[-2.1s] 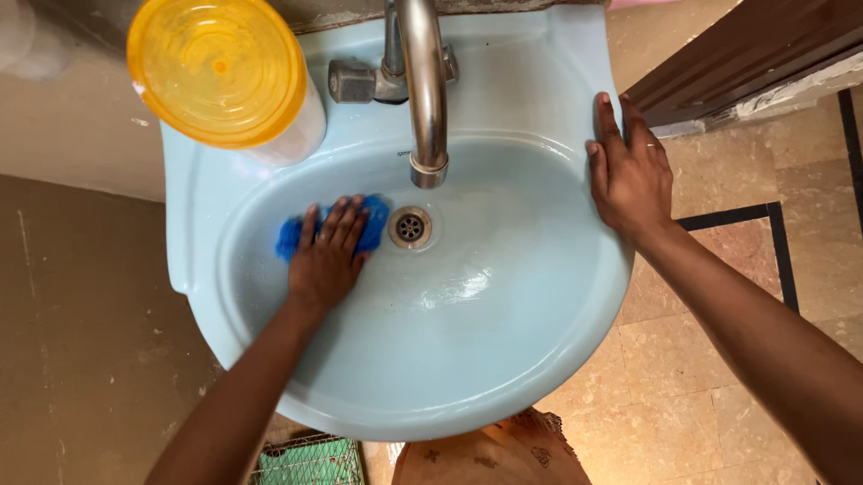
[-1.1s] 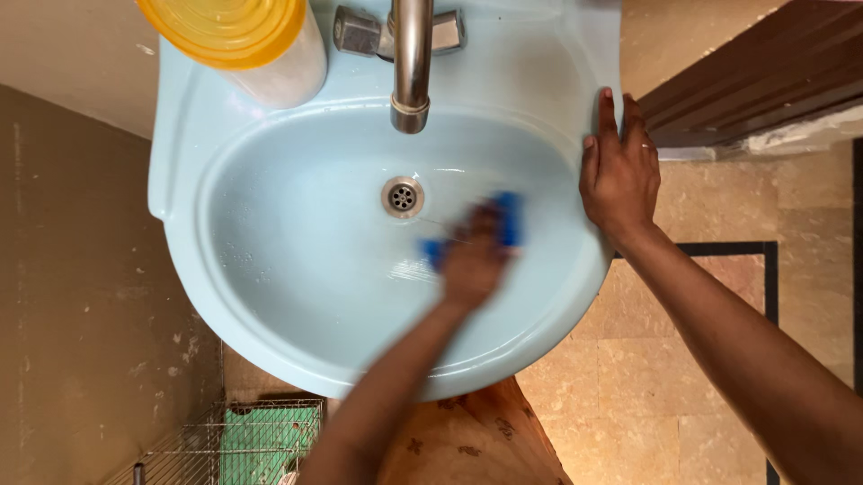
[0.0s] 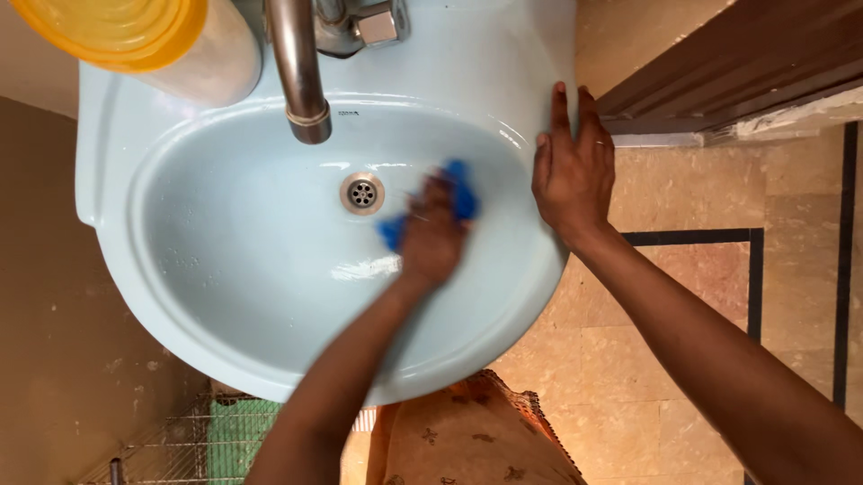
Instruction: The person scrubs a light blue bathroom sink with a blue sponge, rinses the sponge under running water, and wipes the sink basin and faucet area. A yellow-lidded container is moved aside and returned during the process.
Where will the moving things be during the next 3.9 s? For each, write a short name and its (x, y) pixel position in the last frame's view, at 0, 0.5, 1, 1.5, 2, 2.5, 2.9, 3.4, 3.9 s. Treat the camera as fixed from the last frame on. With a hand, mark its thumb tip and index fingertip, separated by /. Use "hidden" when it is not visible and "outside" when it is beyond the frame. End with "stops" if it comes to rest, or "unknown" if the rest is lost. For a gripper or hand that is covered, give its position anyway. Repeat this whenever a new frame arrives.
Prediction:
blue mesh scrubbing sponge: (429, 209) (302, 280) (249, 259) (152, 290) (121, 148) (103, 153) (138, 139) (121, 167) (378, 201)
left hand: (472, 219)/(445, 174) (352, 294)/(344, 252) (253, 283)/(256, 229) (83, 212)/(63, 153) (58, 202)/(24, 159) (165, 214)/(32, 137) (159, 214)/(41, 138) (157, 212)/(36, 142) (154, 204)/(48, 136)
right hand: (544, 137)/(561, 86) (489, 198)/(492, 148) (251, 296)/(268, 249) (129, 327)/(155, 242) (119, 153)/(83, 92) (110, 165)/(59, 106) (158, 162)/(116, 100) (144, 190)/(73, 145) (362, 213)/(370, 166)

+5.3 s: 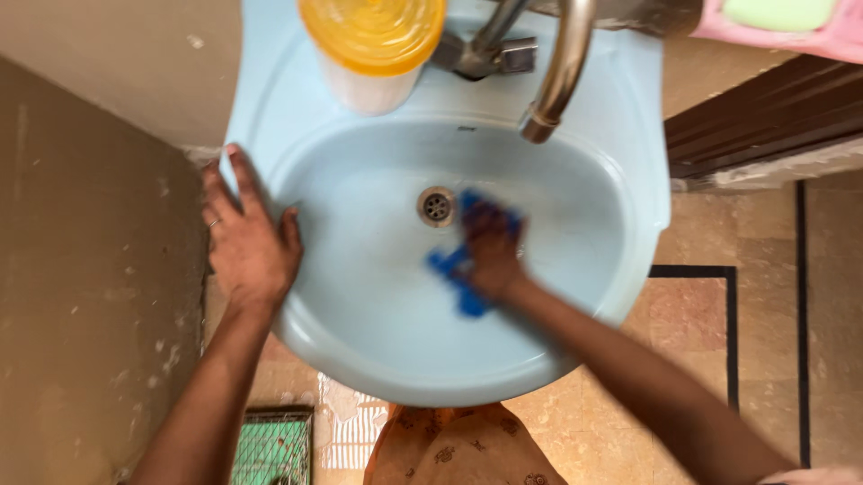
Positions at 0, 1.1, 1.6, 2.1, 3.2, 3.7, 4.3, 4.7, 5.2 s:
blue mesh scrubbing sponge: (475, 252) (396, 339) (344, 284) (441, 229) (473, 268) (360, 314) (387, 295) (538, 321) (598, 155)
left hand: (296, 210)/(227, 145) (289, 206)/(252, 149) (291, 205)/(255, 148) (288, 205)/(251, 148) (290, 205)/(249, 148) (293, 207)/(255, 148) (289, 238)/(290, 184) (286, 245)/(298, 215) (291, 228)/(228, 174)
right hand: (446, 266)/(467, 209) (392, 355)/(374, 310) (343, 307)/(339, 261) (420, 238)/(440, 196) (448, 286)/(458, 231) (356, 341)/(350, 288) (366, 313)/(386, 256) (522, 332)/(514, 297) (573, 183)/(601, 111)

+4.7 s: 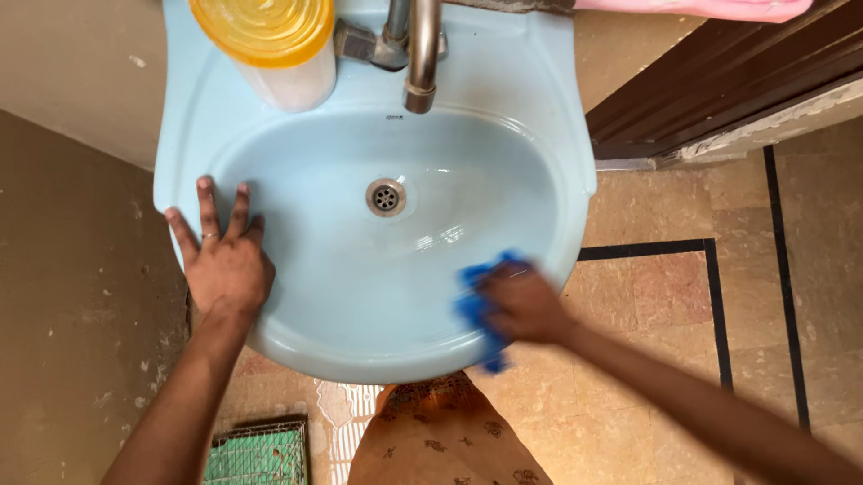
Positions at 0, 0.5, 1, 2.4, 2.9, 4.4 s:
blue mesh scrubbing sponge: (489, 302) (537, 140) (463, 141) (228, 186) (430, 237) (378, 192)
left hand: (243, 252)/(255, 222) (243, 234)/(174, 187) (247, 241)/(182, 192) (236, 224)/(194, 167) (334, 265)/(329, 218) (389, 215)/(376, 181)
right hand: (472, 313)/(468, 282) (519, 169)/(534, 98) (443, 152)/(451, 111) (231, 234)/(203, 201) (423, 272)/(424, 216) (408, 63)/(424, 36)

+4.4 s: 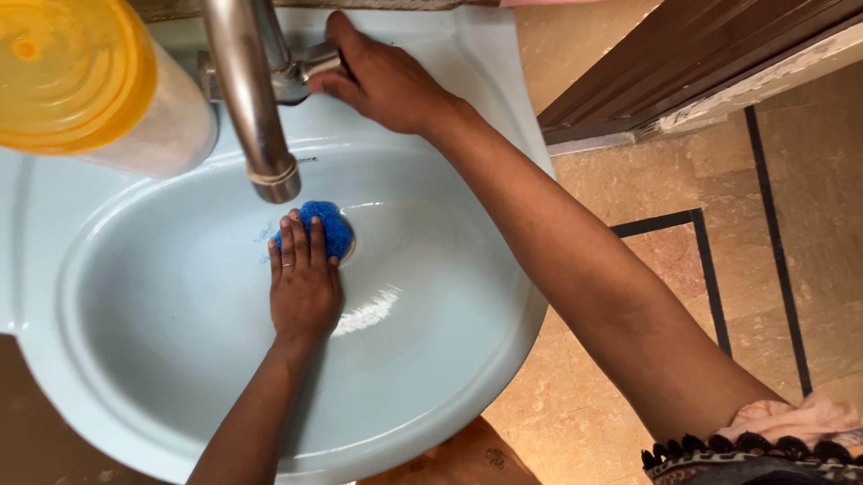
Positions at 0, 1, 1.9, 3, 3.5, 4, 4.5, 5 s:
blue mesh scrubbing sponge: (313, 233) (278, 263) (365, 327) (342, 267) (371, 297) (421, 226) (394, 239) (277, 307)
chrome tap handle: (321, 62) (339, 69) stops
left hand: (329, 258)/(309, 219) (328, 291)/(314, 260) (311, 288)/(318, 276) (307, 289)/(272, 261) (353, 328)/(332, 284) (218, 346)/(194, 298) (182, 356)/(183, 324) (189, 352)/(193, 321)
right hand: (315, 83)/(333, 45) (307, 263)/(298, 269) (344, 349)/(336, 314) (334, 279)/(319, 243) (340, 323)/(332, 282) (401, 257)/(383, 211) (364, 263)/(361, 208) (255, 336)/(252, 290)

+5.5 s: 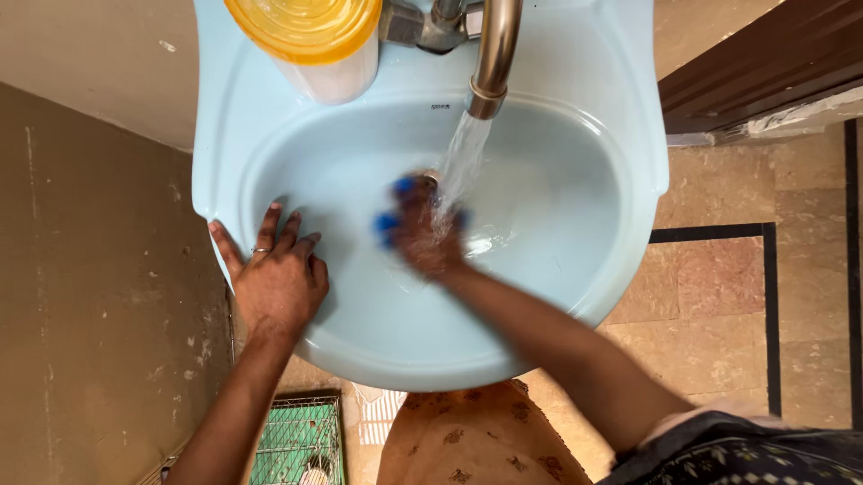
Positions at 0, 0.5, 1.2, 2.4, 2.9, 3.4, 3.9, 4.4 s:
blue mesh scrubbing sponge: (418, 216) (523, 271) (582, 284) (495, 89) (571, 106) (553, 112) (461, 80) (586, 136)
left hand: (306, 261)/(310, 243) (347, 253)/(337, 208) (479, 300)/(455, 255) (457, 126)/(472, 125) (385, 182)/(396, 179) (397, 176)/(407, 172) (384, 119)/(407, 104) (385, 155)/(397, 154)
right hand: (384, 232)/(393, 189) (496, 298)/(488, 257) (565, 293)/(567, 259) (462, 115)/(464, 63) (535, 132)/(577, 62) (528, 128)/(545, 68) (438, 101)/(426, 54) (551, 160)/(593, 87)

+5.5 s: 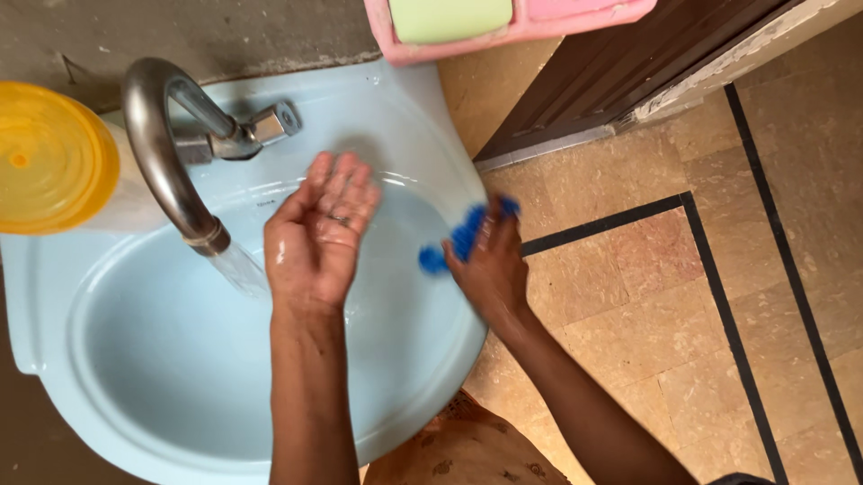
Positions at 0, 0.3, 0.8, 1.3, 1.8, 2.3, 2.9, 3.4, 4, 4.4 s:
blue mesh scrubbing sponge: (468, 234) (466, 211) (370, 132) (324, 177) (341, 295) (366, 266) (379, 250) (466, 316) (421, 152) (439, 144)
left hand: (299, 192)/(321, 166) (250, 207)/(280, 176) (159, 194)/(180, 136) (156, 194)/(186, 150) (251, 219)/(256, 233) (253, 260)/(260, 252) (262, 245)/(272, 237) (420, 270)/(433, 275) (242, 232)/(247, 229) (242, 240)/(247, 235)
right hand: (444, 240)/(497, 189) (442, 220)/(498, 170) (345, 191)/(346, 77) (319, 201)/(282, 179) (315, 322)/(299, 271) (340, 286)/(323, 250) (359, 276)/(341, 243) (435, 337)/(440, 304) (386, 180)/(413, 96) (424, 144)/(465, 94)

